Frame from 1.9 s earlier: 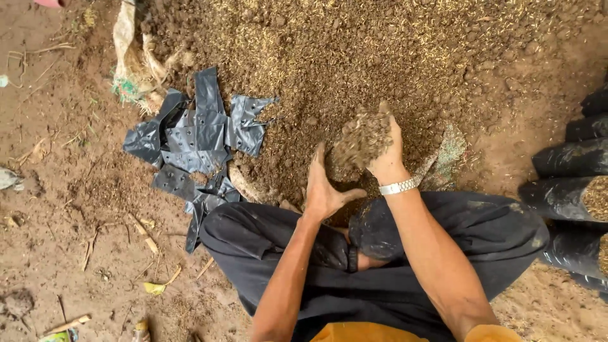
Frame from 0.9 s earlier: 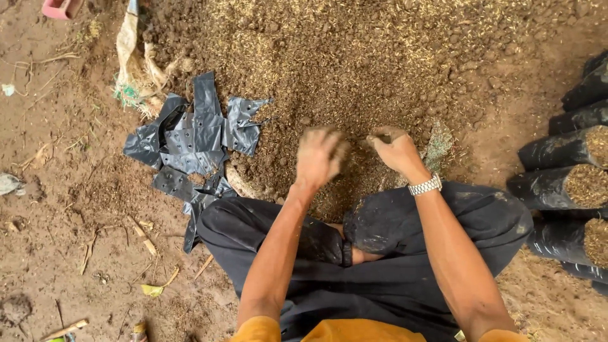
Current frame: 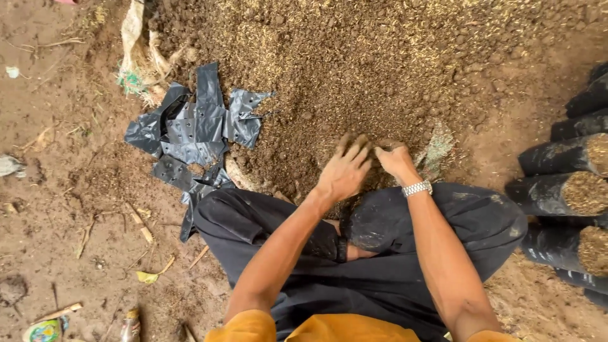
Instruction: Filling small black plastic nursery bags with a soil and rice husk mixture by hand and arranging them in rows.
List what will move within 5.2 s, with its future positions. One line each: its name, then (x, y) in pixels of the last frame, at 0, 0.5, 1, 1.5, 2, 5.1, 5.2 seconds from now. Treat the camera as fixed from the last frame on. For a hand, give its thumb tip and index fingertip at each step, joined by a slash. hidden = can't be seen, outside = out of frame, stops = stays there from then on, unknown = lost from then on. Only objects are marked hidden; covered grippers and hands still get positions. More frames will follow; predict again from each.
left hand: (365, 170)/(370, 156) (361, 148)/(348, 130) (336, 127)/(320, 109) (369, 117)/(350, 78) (368, 120)/(350, 92) (296, 130)/(297, 140) (312, 138)/(302, 134)
right hand: (374, 149)/(379, 147) (372, 153)/(373, 152) (370, 155)/(377, 150) (370, 155)/(375, 164) (370, 154)/(376, 170) unknown

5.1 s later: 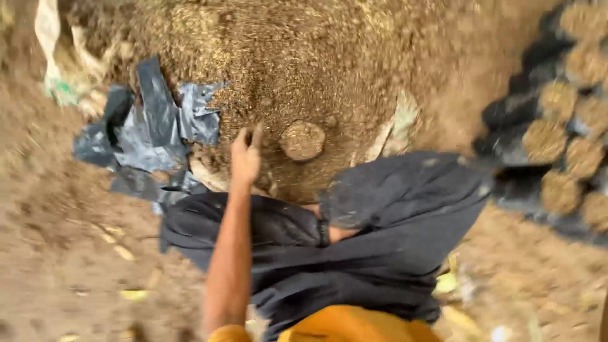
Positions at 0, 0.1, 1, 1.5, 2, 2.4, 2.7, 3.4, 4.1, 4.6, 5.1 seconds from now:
black nursery bag filled with soil: (303, 141) (303, 141) (310, 141) outside outside (589, 13) stops
black plastic nursery bag: (199, 112) (199, 112) (199, 112) (199, 112) (199, 112) (199, 112) (199, 112) (199, 112) (199, 112) (206, 111) (276, 119)
left hand: (262, 125)/(266, 135) (279, 133)/(270, 128) (284, 136)/(279, 134) (501, 80)/(484, 37) outside (470, 94)/(483, 72) (341, 76)/(336, 54) (281, 97)/(267, 102) (306, 28)/(302, 21) (220, 109)/(213, 108) (275, 142)/(262, 128)

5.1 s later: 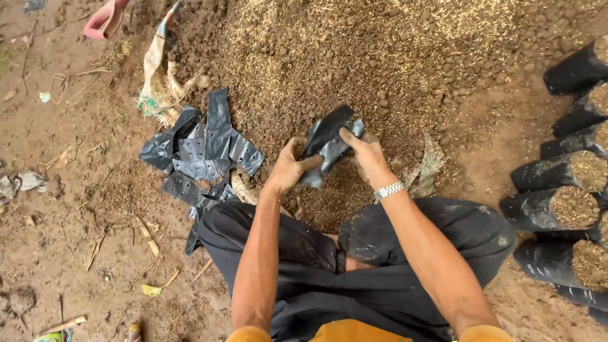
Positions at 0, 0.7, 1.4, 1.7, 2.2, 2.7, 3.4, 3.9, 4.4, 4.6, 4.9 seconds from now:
black plastic nursery bag: (330, 141) (298, 121) (327, 145) (340, 172) (356, 144) (342, 165) (387, 165) (320, 148) (338, 150) (339, 157) (344, 171)
small folded perforated black bag: (315, 174) (285, 146) stops
left hand: (325, 159)/(314, 148) (295, 154)/(294, 156) (327, 121)/(342, 140) (338, 133)/(350, 156) (314, 134)/(328, 153) (343, 149)/(343, 161) (363, 179)/(371, 164) (307, 149)/(309, 146) (329, 145)/(331, 142) (331, 142)/(334, 140) (327, 143)/(321, 142)
right hand: (342, 127)/(344, 133) (319, 112)/(319, 123) (338, 136)/(337, 158) (352, 139)/(339, 151) (360, 145)/(372, 144) (357, 160)/(362, 174) (438, 187)/(411, 199) (404, 118)/(371, 119) (376, 104)/(386, 112) (384, 125)/(383, 133) (372, 136)/(353, 146)

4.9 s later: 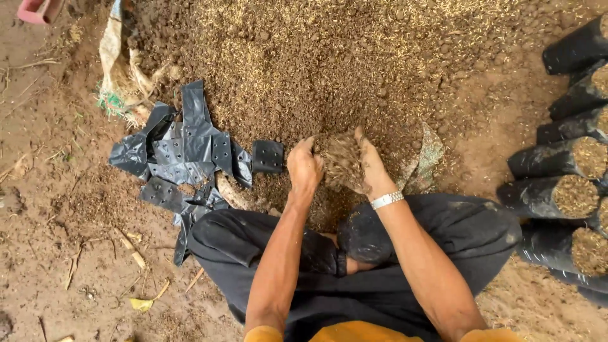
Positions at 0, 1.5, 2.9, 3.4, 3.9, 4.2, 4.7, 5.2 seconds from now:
black plastic nursery bag: (334, 173) (325, 147) (315, 160) (315, 160) (315, 160) (315, 160) (310, 176) (320, 158)
left hand: (312, 142)/(306, 139) (315, 146)/(318, 144) (279, 116)/(284, 112) (264, 54)/(256, 59) (341, 49)/(334, 36) (318, 131)/(305, 115) (303, 153)/(311, 145) (306, 159)/(308, 139)
right hand: (361, 132)/(341, 141) (370, 115)/(354, 111) (325, 100)/(330, 114) outside/(338, 17) (366, 63)/(353, 73) (378, 100)/(365, 108) (345, 145)/(339, 152) (315, 164)/(315, 157)

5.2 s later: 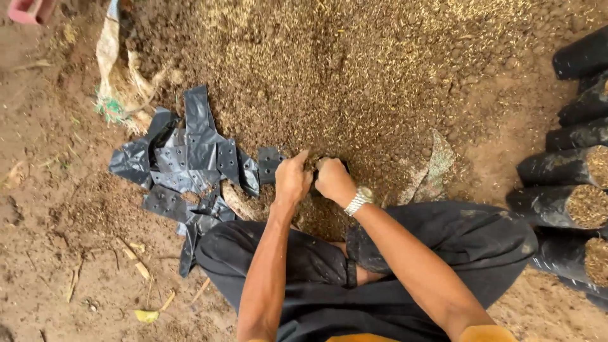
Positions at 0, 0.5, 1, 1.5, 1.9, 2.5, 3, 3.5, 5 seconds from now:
black plastic nursery bag: (323, 171) (331, 185) (331, 185) (322, 174) (323, 175) (326, 170) (319, 173) (337, 178) (337, 172)
left hand: (308, 171)/(310, 151) (315, 113)/(294, 114) (362, 120)/(356, 101) (303, 159)/(311, 153) (305, 166)/(312, 154) (309, 168)/(300, 160) (307, 181)/(322, 168) (321, 169)/(319, 170) (312, 168)/(321, 150)
right hand: (317, 176)/(317, 169) (403, 133)/(387, 138) (371, 124)/(353, 129) (372, 139)/(353, 144) (346, 163)/(333, 159) (375, 149)/(363, 168) (378, 154)/(367, 180) (374, 100)/(372, 108) (373, 154)/(363, 148)

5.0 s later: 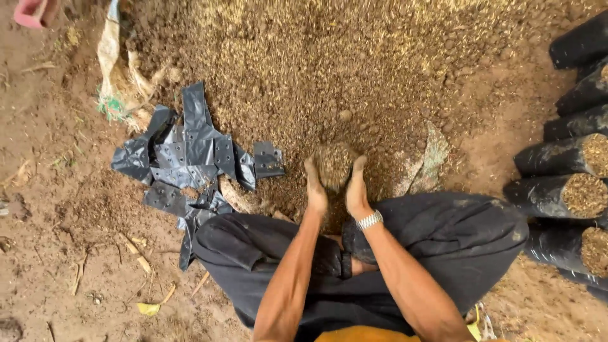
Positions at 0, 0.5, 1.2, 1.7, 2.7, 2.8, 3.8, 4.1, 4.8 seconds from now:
black plastic nursery bag: (334, 166) (333, 177) (328, 181) (322, 183) (333, 191) (332, 188) stops
left hand: (310, 163)/(320, 146) (346, 199)/(321, 162) (315, 174)/(311, 159) (293, 167)/(318, 158) (351, 211)/(318, 165) (346, 203)/(312, 164) (303, 102)/(285, 90) (339, 102)/(324, 92) (313, 178)/(303, 160)
right hand: (368, 146)/(361, 143) (366, 157)/(358, 153) (341, 173)/(337, 162) (350, 164)/(344, 166) (360, 163)/(342, 157) (344, 170)/(344, 160) (407, 94)/(401, 99) (364, 84)/(370, 99) (374, 131)/(359, 134)

